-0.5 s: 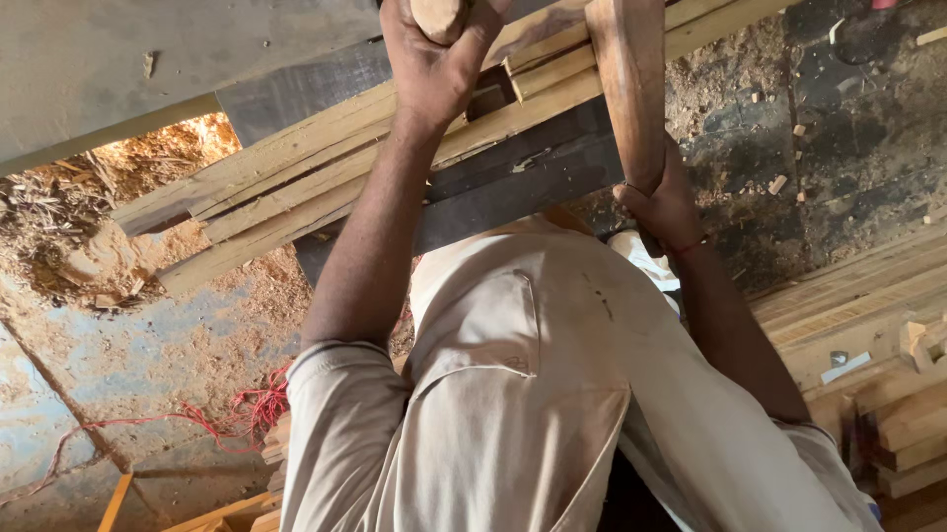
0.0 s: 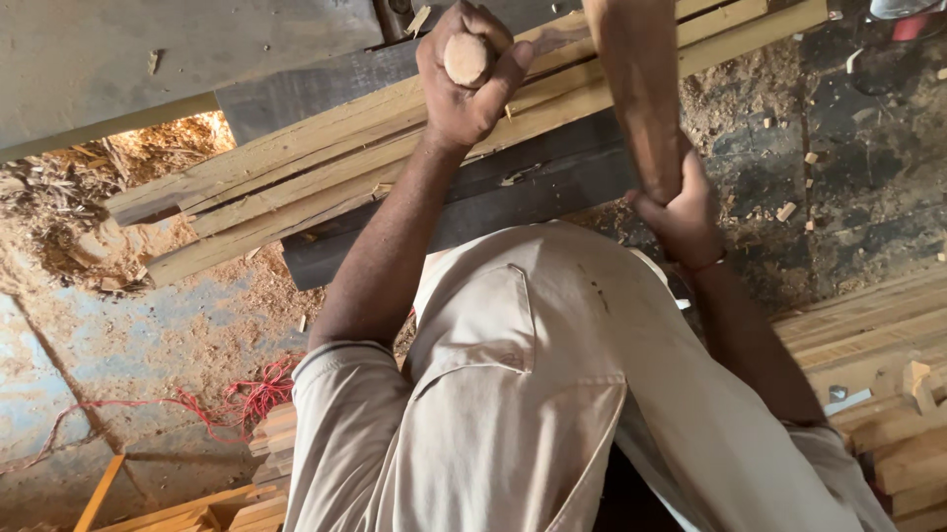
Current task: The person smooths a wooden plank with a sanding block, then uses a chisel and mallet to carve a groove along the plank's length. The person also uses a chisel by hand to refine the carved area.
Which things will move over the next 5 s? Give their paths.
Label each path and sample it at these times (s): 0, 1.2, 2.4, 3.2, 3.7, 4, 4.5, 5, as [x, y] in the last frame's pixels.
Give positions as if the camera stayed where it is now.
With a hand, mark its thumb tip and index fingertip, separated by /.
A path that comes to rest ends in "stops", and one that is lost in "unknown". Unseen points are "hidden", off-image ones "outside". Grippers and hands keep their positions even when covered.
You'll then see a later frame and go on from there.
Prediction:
wide chisel with wooden handle: [468, 59] [543, 84] [454, 43] [408, 76] [458, 162] [562, 77] outside outside
wooden club mallet: [644, 89] [694, 116] [691, 100] [674, 99] [675, 109] [694, 117] outside outside
left hand: [523, 51]/[497, 57] [597, 90]/[589, 40] [504, 24]/[470, 55] [461, 59]/[446, 57] [522, 154]/[493, 121] [623, 74]/[597, 68] unknown
right hand: [634, 193]/[673, 125] [687, 212]/[740, 148] [693, 192]/[727, 129] [643, 207]/[692, 152] [646, 213]/[698, 160] [687, 210]/[732, 166] outside outside

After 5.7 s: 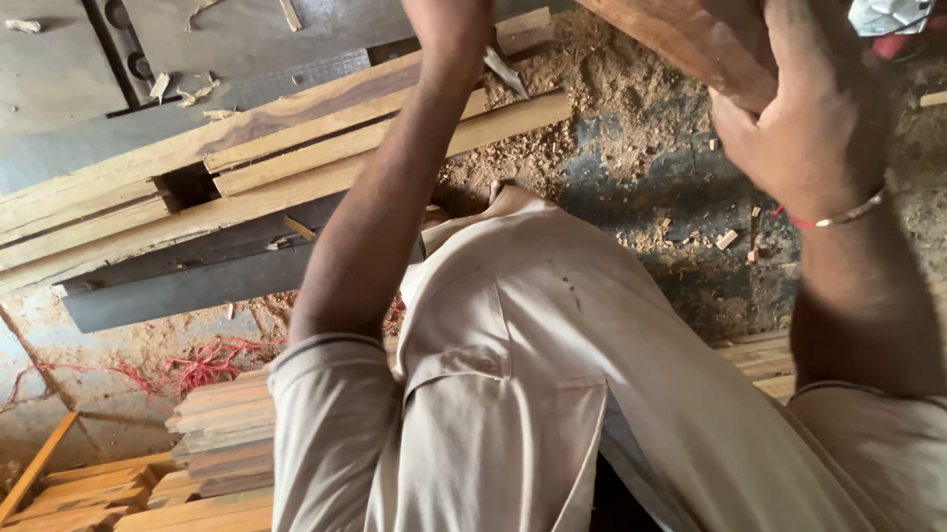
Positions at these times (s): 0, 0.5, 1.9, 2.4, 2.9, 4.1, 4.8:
wide chisel with wooden handle: [499, 10] [496, 1] hidden hidden [260, 299] [262, 329] [554, 264]
wooden club mallet: [688, 37] [867, 43] [843, 85] [893, 69] outside hidden [308, 5]
right hand: [731, 80]/outside [812, 118]/[877, 59] [785, 172]/[881, 97] [777, 198]/[859, 144] outside [360, 282]/[356, 225] [504, 219]/[514, 196]

